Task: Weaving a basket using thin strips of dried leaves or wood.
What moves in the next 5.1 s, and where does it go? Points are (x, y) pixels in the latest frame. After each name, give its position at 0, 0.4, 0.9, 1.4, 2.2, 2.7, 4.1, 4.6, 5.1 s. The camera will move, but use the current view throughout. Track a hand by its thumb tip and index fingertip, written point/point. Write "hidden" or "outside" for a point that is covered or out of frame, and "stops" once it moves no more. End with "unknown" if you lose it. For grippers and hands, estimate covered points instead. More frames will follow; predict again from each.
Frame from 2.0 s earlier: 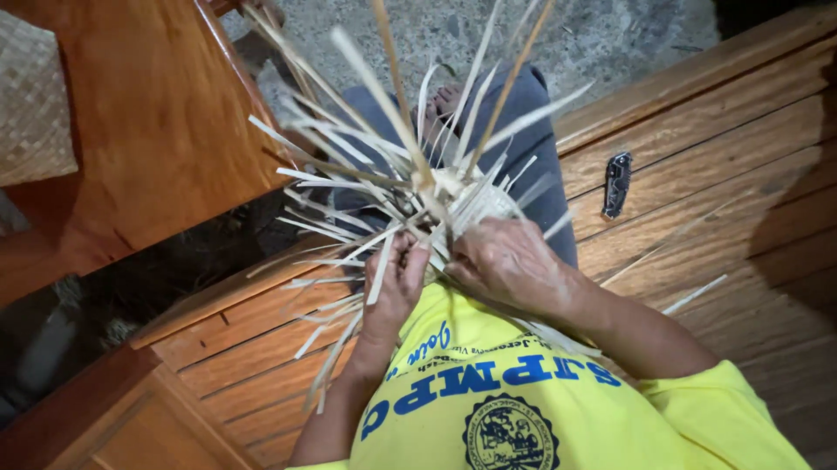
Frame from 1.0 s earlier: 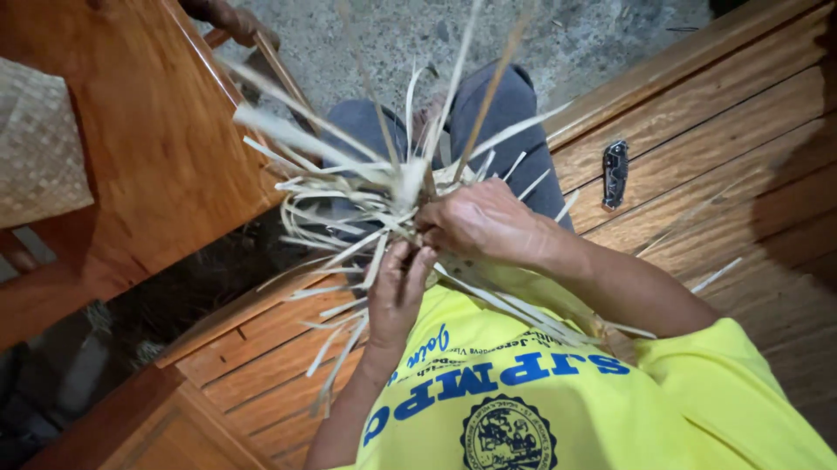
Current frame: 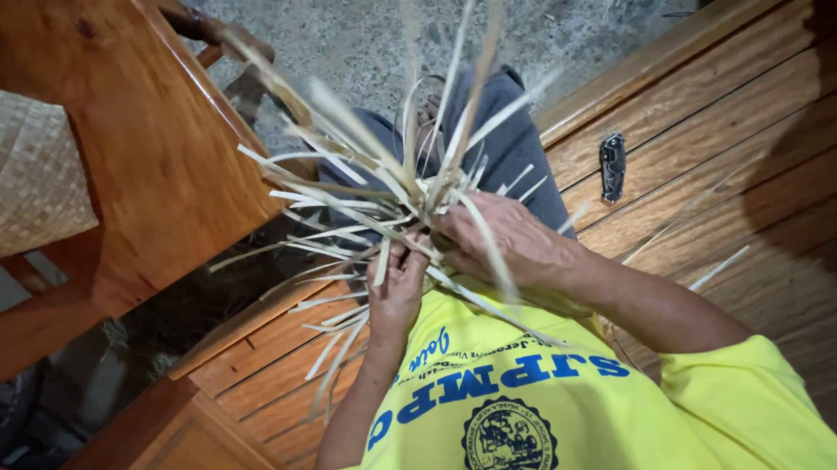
partly woven basket with loose leaf strips: (429, 215) (427, 216) (429, 216) (421, 215) (439, 197) (424, 199) (420, 176) (421, 169) (424, 166)
left hand: (426, 247)/(429, 240) (424, 252)/(427, 253) (434, 242)/(437, 239) (422, 255)/(419, 266) (427, 215)/(424, 241) (417, 223)/(415, 224) (411, 204)/(406, 208) (410, 177)/(400, 199) (418, 176)/(414, 189)
right hand: (438, 258)/(446, 237) (446, 243)/(449, 236) (444, 259)/(438, 251) (422, 234)/(426, 229) (450, 238)/(460, 241) (439, 219)/(441, 208) (415, 206)/(421, 187) (438, 240)/(431, 231) (419, 218)/(427, 209)

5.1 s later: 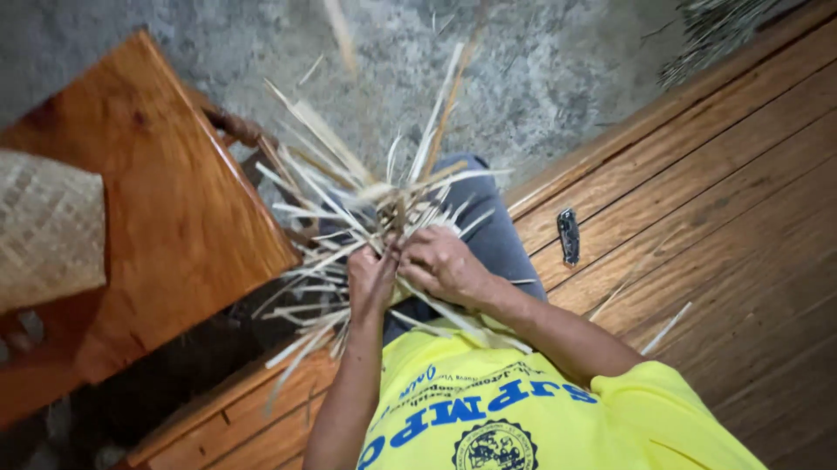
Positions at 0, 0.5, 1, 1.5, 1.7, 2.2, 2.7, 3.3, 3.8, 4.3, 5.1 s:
partly woven basket with loose leaf strips: (403, 228) (405, 234) (403, 228) (405, 233) (409, 229) (412, 236) (403, 237) (398, 237) (395, 240) (386, 237) (388, 246)
left hand: (398, 238)/(394, 251) (397, 241)/(392, 256) (395, 263)/(401, 238) (401, 249)/(399, 260) (406, 253)/(400, 256) (404, 249)/(391, 256) (391, 261)/(388, 249) (386, 249)/(378, 265) (406, 247)/(395, 238) (392, 243)/(385, 251) (389, 253)/(388, 255)
right hand: (400, 272)/(406, 265) (489, 349)/(492, 353) (414, 276)/(431, 269) (419, 271)/(427, 271) (418, 274)/(430, 269) (418, 279)/(440, 277) (460, 281)/(462, 287) (581, 278)/(589, 292) (410, 248)/(395, 241) (395, 242)/(380, 233) (411, 272)/(391, 260)

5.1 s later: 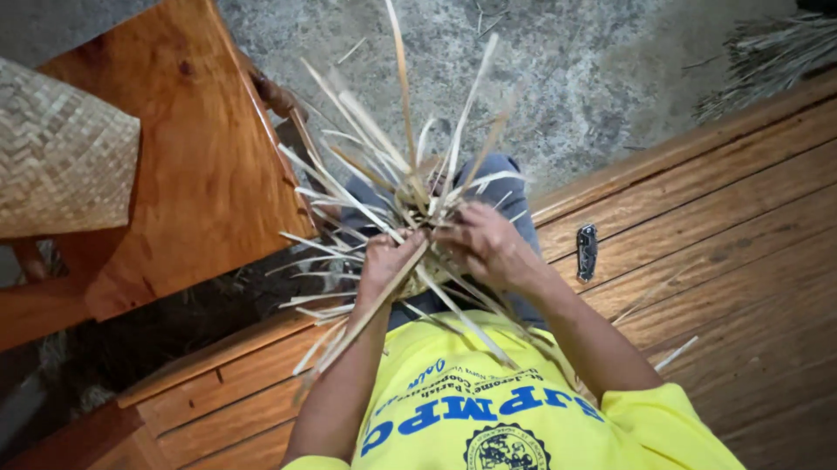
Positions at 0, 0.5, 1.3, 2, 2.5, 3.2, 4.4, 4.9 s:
partly woven basket with loose leaf strips: (424, 228) (421, 237) (425, 226) (426, 230) (427, 229) (421, 239) (429, 261) (428, 263)
left hand: (418, 237)/(416, 240) (404, 267)/(405, 257) (405, 265)/(411, 262) (405, 257)/(405, 255) (402, 261)/(408, 260) (400, 257)/(397, 257) (408, 265)/(408, 242) (407, 265)/(397, 232)
right hand: (449, 256)/(431, 241) (439, 240)/(432, 231) (413, 262)/(414, 254) (435, 248)/(454, 257) (436, 219)/(441, 217) (451, 203)/(483, 212) (424, 250)/(427, 246) (418, 256)/(421, 253)

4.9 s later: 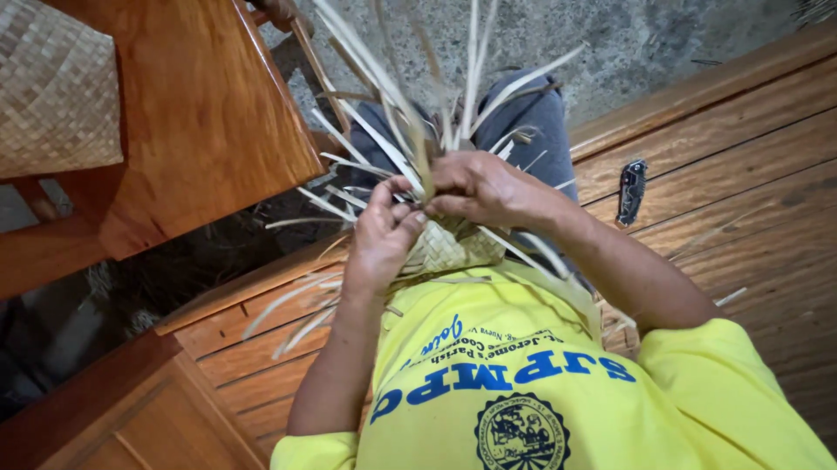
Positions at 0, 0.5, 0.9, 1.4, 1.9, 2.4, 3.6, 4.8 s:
partly woven basket with loose leaf strips: (445, 219) (444, 213) (442, 200) (448, 183) (448, 181) (440, 181) (434, 179) (445, 179)
left hand: (421, 221)/(410, 184) (429, 222)/(436, 221) (424, 222)/(427, 222) (426, 202)/(431, 203) (427, 214)/(426, 219) (423, 211)/(416, 216) (411, 215)/(415, 200) (435, 210)/(419, 219)
right hand: (432, 212)/(436, 209) (464, 229)/(428, 209) (436, 212)/(453, 203) (446, 235)/(458, 233) (465, 186)/(471, 185) (443, 193)/(449, 189) (460, 208)/(442, 187) (448, 214)/(465, 212)

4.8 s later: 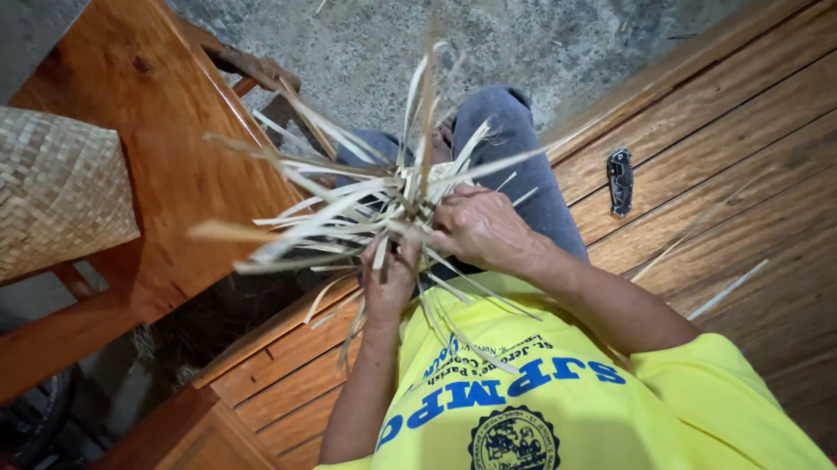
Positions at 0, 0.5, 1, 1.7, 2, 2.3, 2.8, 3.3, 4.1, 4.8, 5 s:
partly woven basket with loose leaf strips: (424, 202) (427, 208) (420, 205) (419, 207) (419, 205) (421, 202) (429, 209) (423, 209) (438, 226) stops
left hand: (418, 233)/(406, 244) (421, 228)/(413, 227) (412, 226)/(407, 226) (423, 229)/(413, 235) (427, 222)/(397, 226) (421, 227)/(408, 230) (403, 244)/(399, 245) (372, 222)/(397, 216) (439, 246)/(438, 237) (424, 247)/(421, 218) (424, 253)/(420, 233)
right hand: (431, 236)/(449, 230) (428, 248)/(441, 246) (427, 236)/(421, 228) (424, 223)/(411, 209) (420, 225)/(422, 209) (422, 223)/(419, 217) (407, 292)/(400, 273) (415, 295)/(408, 284) (373, 193)/(373, 175) unknown

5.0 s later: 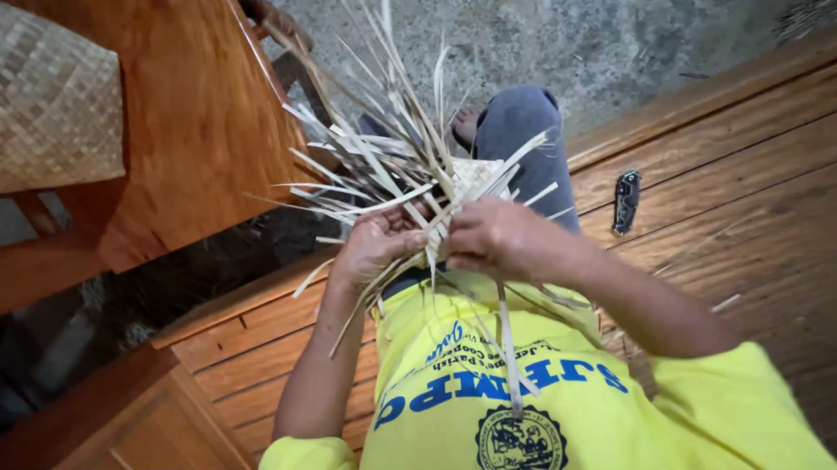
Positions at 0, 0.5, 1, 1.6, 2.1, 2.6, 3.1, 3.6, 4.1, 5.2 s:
left hand: (427, 240)/(423, 219) (418, 250)/(425, 240) (433, 261)/(430, 251) (424, 245)/(427, 247) (428, 244)/(430, 240) (428, 240)/(433, 244) (423, 250)/(429, 243) (430, 245)/(436, 240) (425, 249)/(434, 244) (435, 250)/(438, 250)
right hand: (452, 257)/(458, 254) (434, 259)/(429, 251) (419, 240)/(429, 235) (506, 178)/(530, 190) (442, 256)/(467, 247) (451, 238)/(471, 236) (430, 238)/(434, 230) (439, 249)/(434, 246) (426, 239)/(430, 228) (447, 284)/(463, 284)

